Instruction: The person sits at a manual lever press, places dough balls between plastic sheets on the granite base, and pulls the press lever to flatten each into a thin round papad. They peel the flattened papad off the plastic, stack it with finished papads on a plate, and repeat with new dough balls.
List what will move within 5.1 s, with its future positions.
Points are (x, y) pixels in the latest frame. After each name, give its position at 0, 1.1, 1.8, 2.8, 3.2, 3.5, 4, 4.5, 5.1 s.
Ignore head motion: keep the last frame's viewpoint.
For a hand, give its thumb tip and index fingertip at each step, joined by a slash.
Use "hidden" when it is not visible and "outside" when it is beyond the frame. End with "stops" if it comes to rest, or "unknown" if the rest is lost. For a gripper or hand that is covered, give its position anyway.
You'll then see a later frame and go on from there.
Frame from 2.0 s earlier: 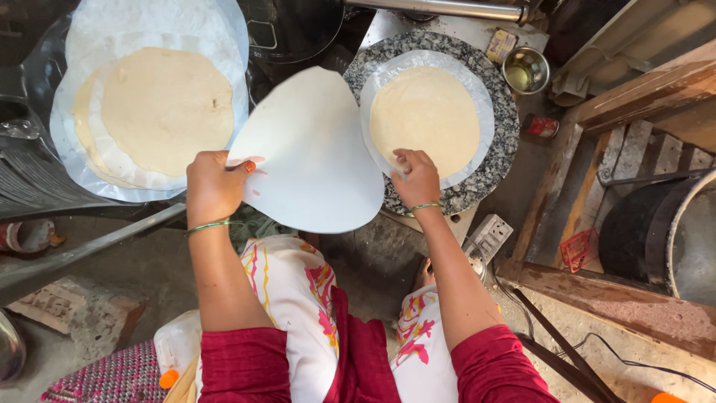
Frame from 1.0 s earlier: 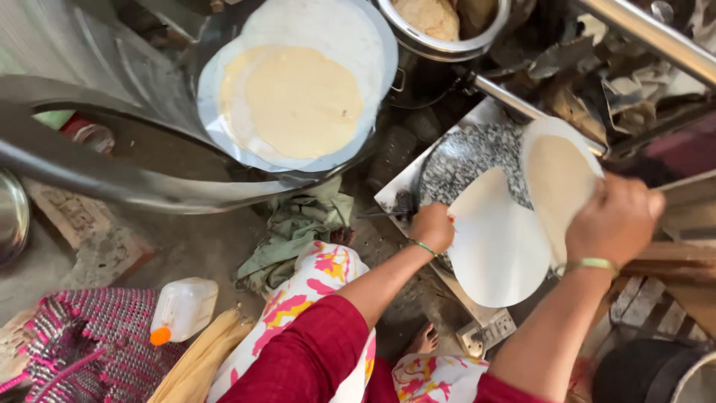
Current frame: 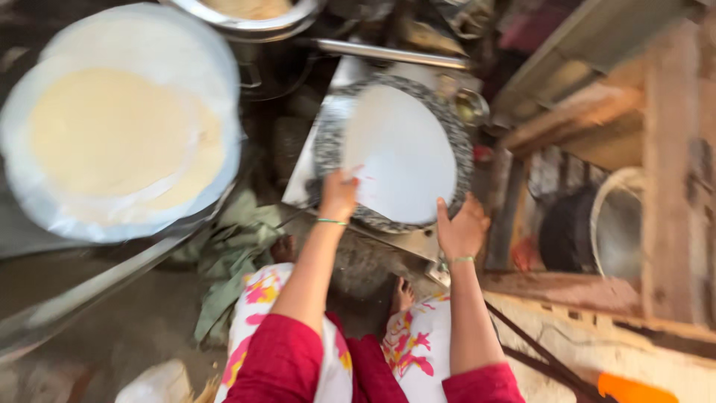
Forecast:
left hand: (356, 179)/(363, 168) (362, 189)/(346, 176) (385, 231)/(366, 209) (391, 237)/(373, 217) (381, 237)/(366, 208) (375, 230)/(356, 212) (376, 238)/(367, 217) (362, 251)/(356, 238) (465, 332)/(473, 311)
right hand: (441, 198)/(456, 196) (413, 206)/(415, 212) (451, 122)/(459, 118) (398, 198)/(389, 172) (359, 171)/(362, 139) (412, 184)/(430, 159) outside outside outside

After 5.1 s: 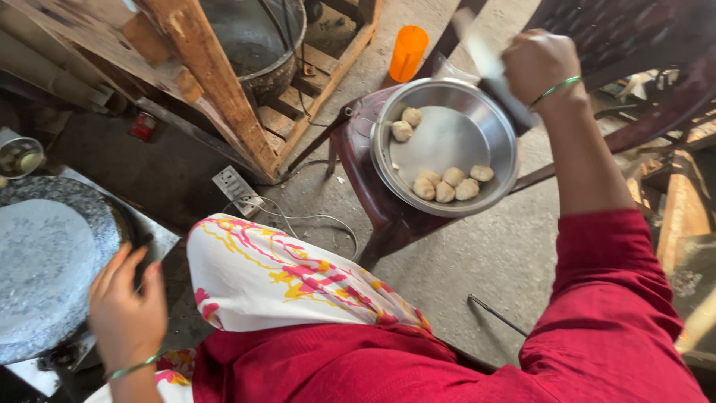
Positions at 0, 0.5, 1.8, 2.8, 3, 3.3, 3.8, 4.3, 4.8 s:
round translucent plastic sheet: (492, 69) (391, 165) (326, 151) (10, 248) outside outside outside outside outside
piece of pale dough: (401, 131) hidden hidden (422, 105) (355, 109) (140, 188) (14, 267) (36, 268) (20, 266)
left hand: (159, 268)/(142, 255) (305, 186)/(261, 131) (267, 204)/(271, 205) (41, 306)/(42, 293) (9, 340)/(5, 331) outside (6, 361)/(3, 354) (23, 354)/(17, 347) (23, 346)/(19, 338)
right hand: (510, 69)/(515, 69) (448, 86)/(460, 75) (308, 233)/(295, 161) (437, 88)/(417, 89) (357, 90)/(349, 94) (148, 178)/(138, 184) (28, 281)/(5, 255) (52, 269)/(20, 251) outside

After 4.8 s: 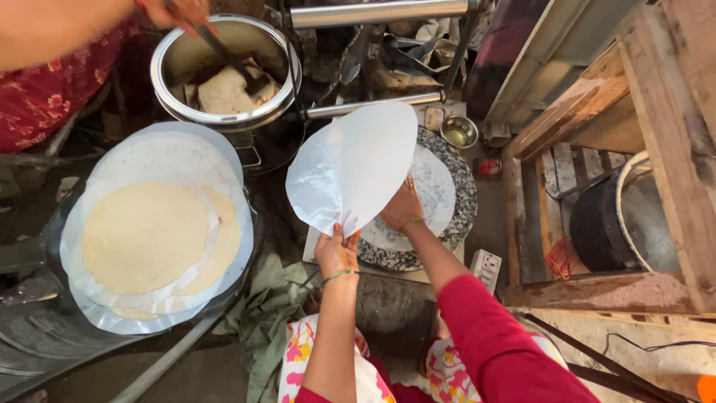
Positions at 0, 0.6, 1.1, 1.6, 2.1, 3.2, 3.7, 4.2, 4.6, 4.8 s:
round translucent plastic sheet: (351, 166) (347, 166) (391, 140) (401, 194) stops
press lever frame with steel rollers: (378, 12) (378, 12) (378, 12) (378, 12) (378, 12) (399, 13) (406, 72) (412, 134) (419, 194) (407, 192)
left hand: (336, 224)/(338, 215) (332, 223)/(334, 214) (354, 216)/(361, 191) (372, 243)/(376, 223) (424, 205)/(402, 171) (357, 26)/outside unknown
right hand: (375, 184)/(381, 159) (373, 203)/(383, 178) (474, 193)/(442, 198) (440, 236)/(430, 243) (435, 232)/(425, 245) (400, 243)/(390, 257) (399, 233)/(387, 248) (422, 240)/(411, 249) (614, 295)/(596, 289) (646, 318)/(623, 316)

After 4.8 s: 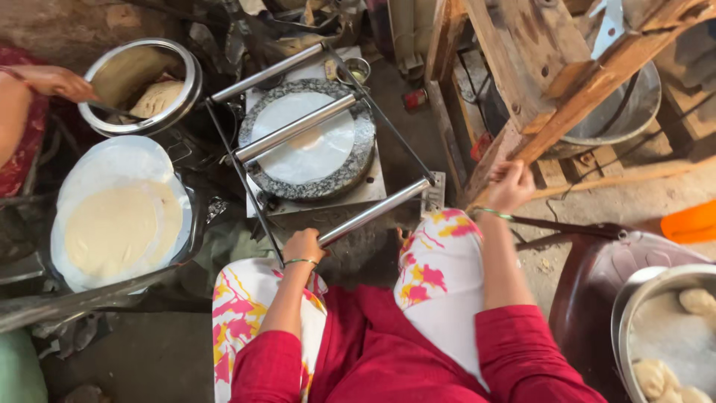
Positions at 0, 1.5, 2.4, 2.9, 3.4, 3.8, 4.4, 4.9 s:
left hand: (330, 254)/(318, 240) (340, 256)/(328, 246) (345, 241)/(331, 238) stops
right hand: (516, 160)/(502, 167) (476, 234)/(478, 233) (482, 252)/(487, 252) (479, 255)/(480, 255) (478, 255)/(478, 256) (474, 256)/(475, 253) (521, 257)/(525, 257) (569, 222)/(571, 224)

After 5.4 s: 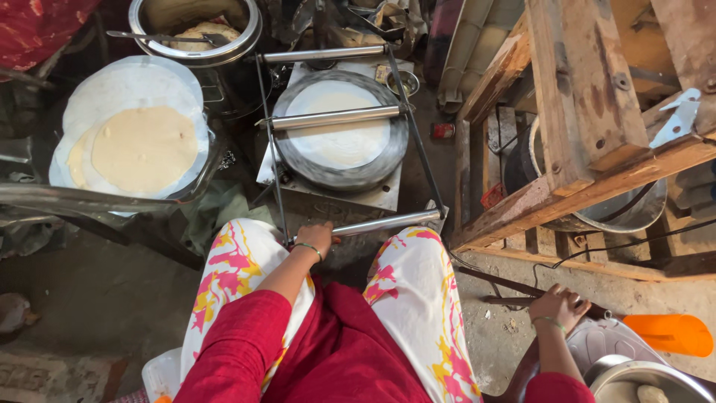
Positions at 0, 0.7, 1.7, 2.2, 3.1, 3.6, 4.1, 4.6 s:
round translucent plastic sheet: (338, 124) (338, 124) (338, 124) (338, 124) (338, 124) (338, 124) (338, 124) (355, 134)
round translucent plastic sheet: (338, 124) (338, 124) (338, 124) (344, 127) (261, 137) (271, 148) (266, 158) (260, 143)
piece of pale dough: (338, 125) (338, 125) (338, 125) (338, 125) (338, 125) (338, 125) (338, 125) (351, 132)
press lever frame with steel rollers: (336, 116) (336, 118) hidden (311, 40) stops
right hand: (543, 300)/(559, 284) (506, 280)/(520, 275) (359, 181)/(378, 176) (355, 173)/(366, 170) (296, 181)/(293, 170) (353, 149)/(355, 135) (347, 151)/(347, 139) (327, 175)/(335, 148)

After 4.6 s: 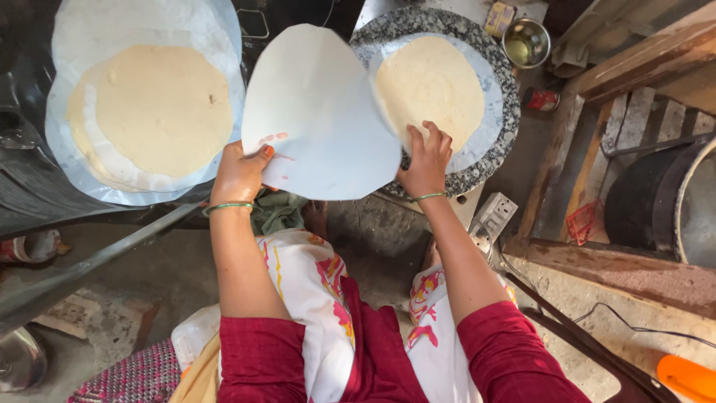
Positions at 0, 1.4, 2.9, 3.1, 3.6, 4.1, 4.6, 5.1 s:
round translucent plastic sheet: (436, 101) (126, 115) stops
round translucent plastic sheet: (315, 118) (343, 89) (411, 105) (418, 113) stops
piece of pale dough: (430, 94) (121, 114) stops
left hand: (272, 146)/(285, 138) (307, 119)/(320, 107) (354, 127)/(343, 118) (348, 123)/(346, 119) (371, 137)/(371, 138) (391, 197)/(390, 196) (331, 123)/(335, 117) (268, 99)/(263, 101)
right hand: (392, 163)/(410, 129) (266, 182)/(253, 148) (446, 154)/(439, 174) (457, 160)/(462, 174) outside (545, 291)/(533, 283) (418, 228)/(411, 226) (408, 234)/(399, 235)

